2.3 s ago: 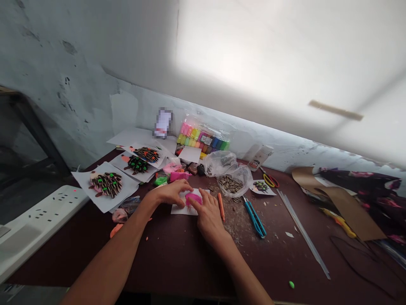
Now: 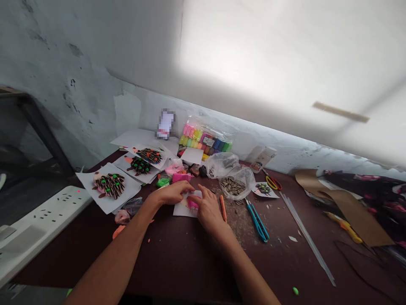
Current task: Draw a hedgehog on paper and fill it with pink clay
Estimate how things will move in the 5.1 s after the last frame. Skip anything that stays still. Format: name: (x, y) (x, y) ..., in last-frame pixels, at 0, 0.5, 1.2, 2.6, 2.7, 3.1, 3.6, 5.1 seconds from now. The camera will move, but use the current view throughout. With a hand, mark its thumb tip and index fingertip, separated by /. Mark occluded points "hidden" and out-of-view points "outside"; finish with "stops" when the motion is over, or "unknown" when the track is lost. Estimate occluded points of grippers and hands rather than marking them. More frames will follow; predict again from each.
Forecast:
left hand: (181, 198)/(194, 193) (179, 198)/(195, 193) (180, 197)/(195, 192) (181, 194)/(194, 191) (181, 194)/(194, 191) (182, 194)/(194, 191) (181, 194)/(194, 191) (180, 182)/(189, 173)
right hand: (197, 203)/(187, 198) (197, 207)/(187, 200) (203, 203)/(193, 194) (207, 206)/(197, 198) (208, 206)/(198, 197) (202, 204)/(193, 197) (203, 206)/(194, 196) (204, 206)/(197, 198)

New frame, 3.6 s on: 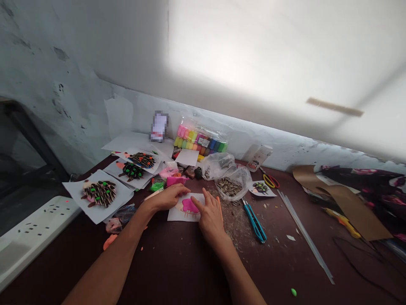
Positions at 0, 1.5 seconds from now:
left hand: (176, 198)/(190, 193) (174, 185)/(184, 175)

